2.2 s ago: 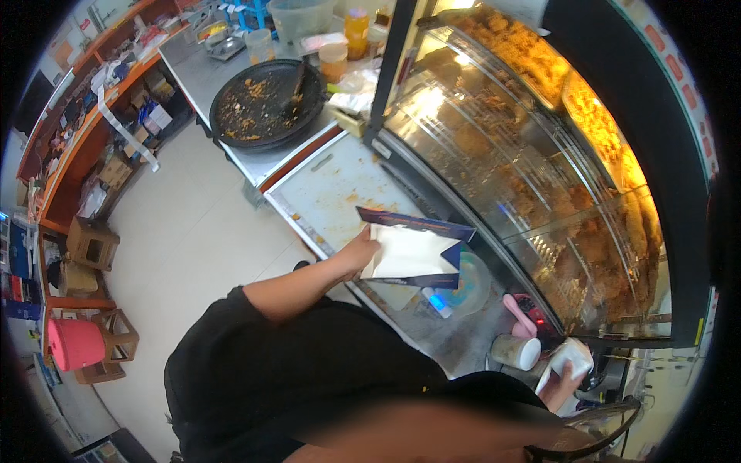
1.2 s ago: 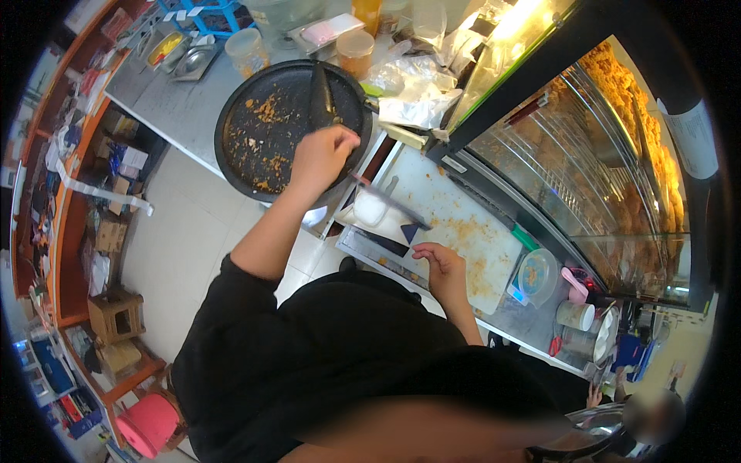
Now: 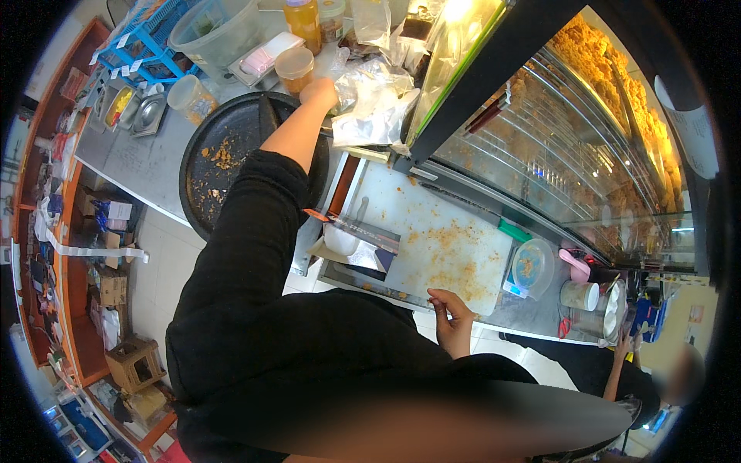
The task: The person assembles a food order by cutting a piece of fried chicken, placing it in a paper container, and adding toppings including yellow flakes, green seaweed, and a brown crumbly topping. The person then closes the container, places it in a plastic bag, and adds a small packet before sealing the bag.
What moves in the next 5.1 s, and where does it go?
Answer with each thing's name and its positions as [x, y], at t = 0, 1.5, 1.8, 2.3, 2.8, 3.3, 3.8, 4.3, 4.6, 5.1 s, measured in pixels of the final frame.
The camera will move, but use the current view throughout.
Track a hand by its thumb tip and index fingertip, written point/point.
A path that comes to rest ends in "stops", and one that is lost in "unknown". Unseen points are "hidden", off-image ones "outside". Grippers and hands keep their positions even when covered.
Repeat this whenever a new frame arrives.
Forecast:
fried chicken cutlet: hidden hidden hidden hidden hidden [628, 267] [458, 276] stops
green-handled knife: [491, 218] [491, 218] [491, 218] [491, 218] [491, 218] [491, 218] [491, 218] [468, 215] [486, 272] [479, 277]
sliding glass door of food warmer: [631, 237] [631, 237] [625, 205] [609, 209] stops
left hand: [332, 99]/[327, 93] [527, 331]/[530, 327] [517, 304]/[518, 300] [505, 296]/[504, 295] [478, 298]/[476, 298] [451, 302]/[451, 299] [428, 303]/[427, 297] [433, 284]/[436, 266] [467, 232]/[471, 225] [468, 211]/[473, 201]
right hand: [434, 300]/[432, 292] [626, 306]/[638, 261] [656, 254]/[660, 255] [674, 240]/[678, 232] [670, 213]/[678, 206] [630, 288]/[633, 268] [486, 241]/[480, 234] [491, 228]/[490, 215] [491, 288]/[498, 280] [482, 298]/[490, 292]

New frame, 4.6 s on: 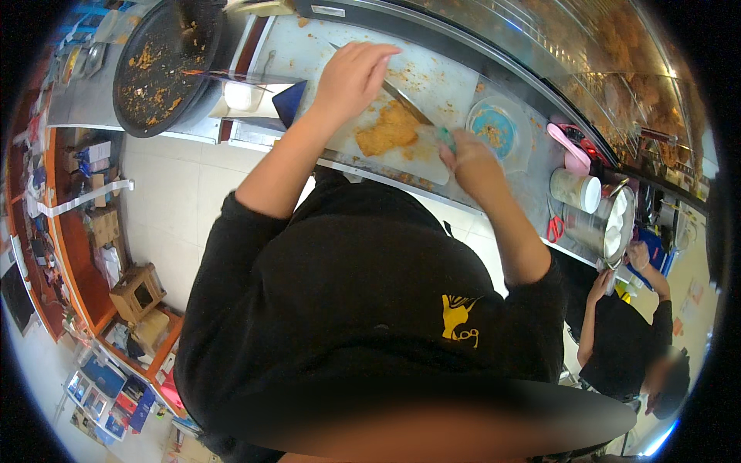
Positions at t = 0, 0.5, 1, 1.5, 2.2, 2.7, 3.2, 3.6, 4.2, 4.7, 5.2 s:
navy and white paper food box: [258, 98] [258, 98] [258, 98] [258, 98] [258, 98] [259, 99] [288, 87] [312, 84] [303, 79] [302, 89] [295, 87]
fried chicken cutlet: [388, 130] [388, 130] [388, 130] [388, 130] [388, 130] [372, 128] [381, 122] [382, 131] [327, 76] [315, 84] [315, 84]
green-handled knife: [421, 117] [418, 128] [410, 142] [396, 136] [386, 155] [389, 52] stops
sliding glass door of food warmer: [602, 69] [602, 69] [602, 69] [602, 69] [602, 69] [602, 69] [602, 69] [602, 69] [602, 69] [602, 69] [633, 64]
left hand: [386, 64]/[391, 55] [405, 53]/[413, 43] [395, 61]/[400, 46] [383, 53]/[386, 36] [374, 69]/[379, 53] [223, 106]/[215, 96] [268, 114]/[251, 81] [298, 124]/[282, 85] [290, 127]/[288, 97] [269, 61]/[269, 51] outside
right hand: [441, 146]/[454, 139] [435, 162]/[448, 158] [417, 169]/[431, 161] [404, 160]/[420, 149] [397, 182]/[411, 176] [379, 121]/[401, 85] [360, 142]/[380, 102] [369, 134]/[385, 116] [306, 86]/[321, 67] [558, 79]/[585, 74] [640, 129]/[650, 121]

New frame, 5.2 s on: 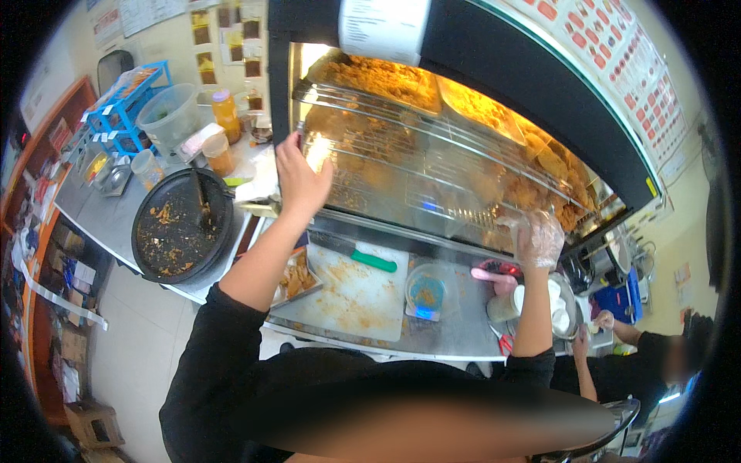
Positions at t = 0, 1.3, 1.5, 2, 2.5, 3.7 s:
sliding glass door of food warmer: [504, 185] [563, 186] [563, 186] [563, 186] [563, 186] hidden
sliding glass door of food warmer: [370, 139] [484, 202] [484, 202] [484, 202] [484, 202] hidden
left hand: [327, 161]/[297, 134] [435, 284]/[449, 263] [345, 304]/[360, 281] [279, 320]/[283, 300] [287, 320]/[291, 299] [297, 348]/[300, 326]
right hand: [525, 226]/[530, 214] [461, 68]/[468, 49] [478, 70]/[485, 57] [477, 65]/[484, 54] [474, 70]/[481, 61] [471, 180]/[473, 168]

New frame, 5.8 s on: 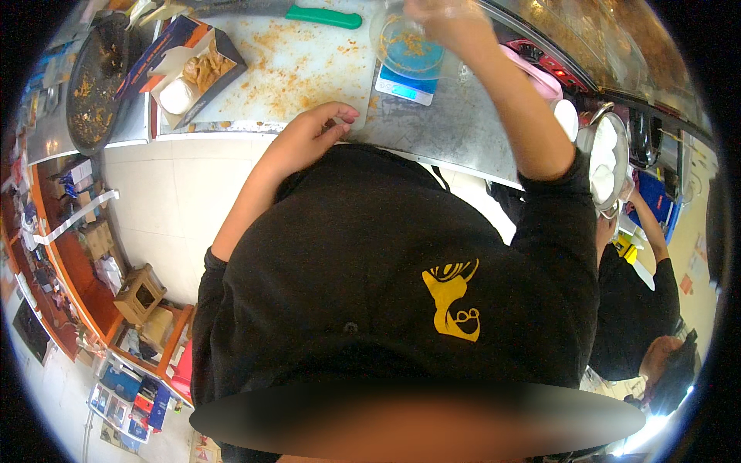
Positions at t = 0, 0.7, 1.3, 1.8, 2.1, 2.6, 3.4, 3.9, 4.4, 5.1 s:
handful of crispy fried pieces: [415, 25] [407, 43] [407, 43] [397, 62] [398, 58] [400, 53] [308, 62] [299, 72] stops
left hand: [347, 128]/[355, 118] [346, 139]/[354, 127] [339, 127]/[345, 117] [328, 131]/[335, 119] [335, 130]/[342, 118] [334, 133]/[341, 120] [295, 143]/[303, 129] [224, 153]/[231, 138] [175, 150]/[180, 134] [208, 40]/[131, 28]
right hand: [408, 3]/outside [471, 31]/[468, 30] [474, 23]/[470, 25] [395, 47]/[394, 29] [410, 52]/[403, 25] [392, 67]/[374, 46] [306, 73]/[296, 58] outside outside [211, 47]/outside

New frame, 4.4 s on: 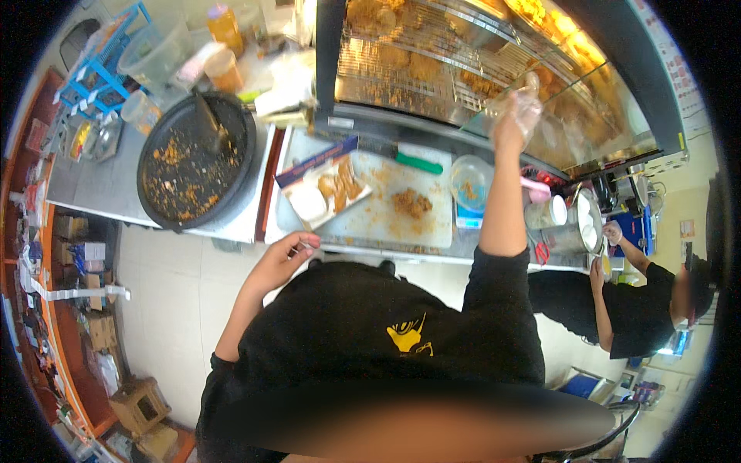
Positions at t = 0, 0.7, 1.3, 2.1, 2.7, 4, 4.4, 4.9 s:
sliding glass door of food warmer: [550, 110] [430, 35] [430, 35] hidden hidden hidden hidden hidden
left hand: [311, 252]/[317, 238] [386, 165]/[352, 124] [374, 269]/[374, 255] [229, 386]/[227, 384] [223, 393]/[233, 396] [61, 358]/[61, 354] [53, 354]/[52, 349] unknown
right hand: [511, 94]/[526, 94] [380, 171]/[391, 132] [418, 158]/[421, 157] [100, 418]/[78, 419] unknown

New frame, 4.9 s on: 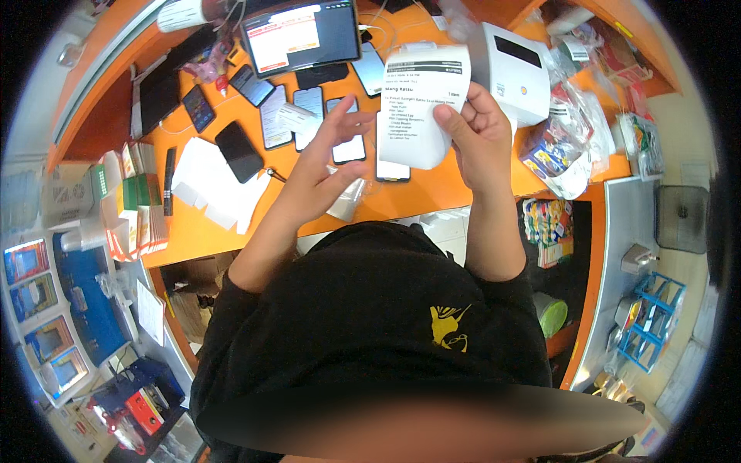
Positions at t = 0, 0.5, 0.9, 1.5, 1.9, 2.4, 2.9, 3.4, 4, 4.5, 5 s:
printed order receipt: [421, 106] [405, 114] [376, 79] [312, 110] outside outside outside hidden hidden hidden hidden
printed order receipt: hidden hidden hidden [276, 135] [332, 198] [345, 229] [409, 270] [526, 413] [517, 462] outside [559, 456]
left hand: [366, 159]/[357, 107] [366, 170]/[365, 110] [323, 143]/[297, 77] [244, 88]/[261, 93] [312, 170]/[322, 194] [329, 241]/[344, 234] [395, 274]/[398, 273] [526, 406]/[537, 402] outside outside [558, 458]/[559, 456]
right hand: [440, 113]/[440, 86] [454, 67]/[431, 50] [394, 68]/[394, 44] [301, 67]/[307, 60] outside outside [418, 200]/[416, 178] [524, 418]/[533, 412] outside outside [515, 462]/[515, 461]

